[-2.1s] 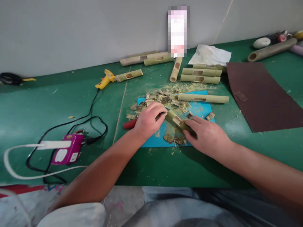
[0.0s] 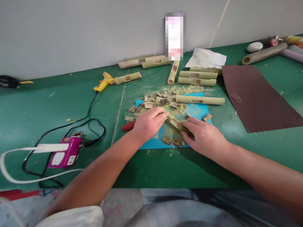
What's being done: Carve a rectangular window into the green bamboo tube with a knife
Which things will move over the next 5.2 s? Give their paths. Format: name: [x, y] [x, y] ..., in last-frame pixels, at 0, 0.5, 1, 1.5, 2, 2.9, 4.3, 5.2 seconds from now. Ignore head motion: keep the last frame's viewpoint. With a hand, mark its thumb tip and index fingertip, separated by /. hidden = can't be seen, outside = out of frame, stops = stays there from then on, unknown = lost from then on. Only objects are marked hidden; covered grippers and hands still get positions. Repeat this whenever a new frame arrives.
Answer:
left hand: [166, 118]/[169, 115] [167, 117]/[169, 116] [167, 119]/[169, 117] [168, 122]/[171, 119] [168, 121]/[170, 118] [170, 122]/[173, 119] [169, 122]/[174, 120] [170, 117]/[173, 122]
right hand: [184, 131]/[182, 128] [184, 132]/[182, 129] [184, 132]/[182, 129] [184, 131]/[183, 129] [183, 131]/[182, 127] [186, 131]/[192, 134] [185, 131]/[190, 134] [183, 127]/[183, 118]

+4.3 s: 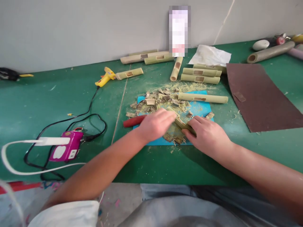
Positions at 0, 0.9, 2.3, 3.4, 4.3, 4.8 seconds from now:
small folded piece of brown sandpaper: hidden [175, 112] [179, 124] [181, 125] [169, 119] [161, 112]
left hand: [171, 119]/[175, 117] [173, 114]/[175, 119] [179, 125]/[180, 125] [180, 126]/[175, 132] [175, 122]/[175, 118] [164, 111]/[167, 106]
right hand: [187, 128]/[191, 131] [185, 124]/[186, 116] [185, 126]/[186, 130] [185, 126]/[185, 130] [185, 126]/[183, 121] [185, 128]/[188, 124]

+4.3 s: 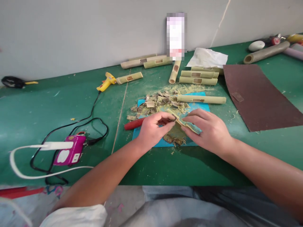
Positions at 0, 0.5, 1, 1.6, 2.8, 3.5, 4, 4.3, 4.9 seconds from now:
small folded piece of brown sandpaper: [168, 120] [160, 114] [166, 117] [166, 116] [162, 117] [164, 116] [163, 116] [166, 115] [164, 114]
left hand: [175, 123]/[174, 119] [164, 113]/[166, 108] [170, 115]/[170, 114] [169, 115]/[169, 113] [167, 116]/[168, 114] [167, 116]/[170, 113] [167, 115]/[169, 113] [166, 114]/[170, 112] [168, 112]/[167, 112]
right hand: [184, 127]/[183, 122] [184, 130]/[187, 125] [184, 130]/[186, 127] stops

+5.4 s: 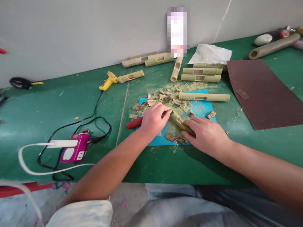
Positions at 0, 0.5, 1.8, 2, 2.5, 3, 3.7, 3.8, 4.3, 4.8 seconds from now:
small folded piece of brown sandpaper: [167, 113] [170, 115] [167, 114] [166, 115] [164, 116] [166, 116] [170, 121] [164, 114] [166, 116] [167, 118]
left hand: [170, 111]/[170, 113] [172, 111]/[170, 116] [168, 112]/[171, 113] [170, 115]/[171, 113] [166, 111]/[171, 112] [169, 115]/[170, 115] [172, 116]/[173, 117] [172, 115]/[172, 117] [171, 115]/[173, 115] [173, 116]/[176, 116]

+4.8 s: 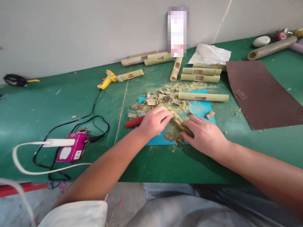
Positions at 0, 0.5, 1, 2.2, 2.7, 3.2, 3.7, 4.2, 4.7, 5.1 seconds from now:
left hand: [172, 116]/[175, 115] [168, 112]/[171, 110] [170, 113]/[170, 112] [172, 116]/[174, 115] [172, 115]/[173, 115] [173, 116]/[174, 115] [173, 116]/[174, 116] [174, 116]/[174, 116] [174, 116]/[174, 117] [173, 114]/[174, 114]

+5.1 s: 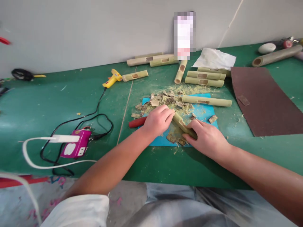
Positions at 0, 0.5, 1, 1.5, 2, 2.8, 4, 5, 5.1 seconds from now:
left hand: [175, 116]/[176, 117] [171, 112]/[172, 111] [174, 117]/[175, 114] [172, 116]/[174, 114] [175, 115]/[175, 114] [176, 115]/[177, 114] [176, 117]/[177, 115] [180, 119]/[180, 118] [177, 117]/[178, 116]

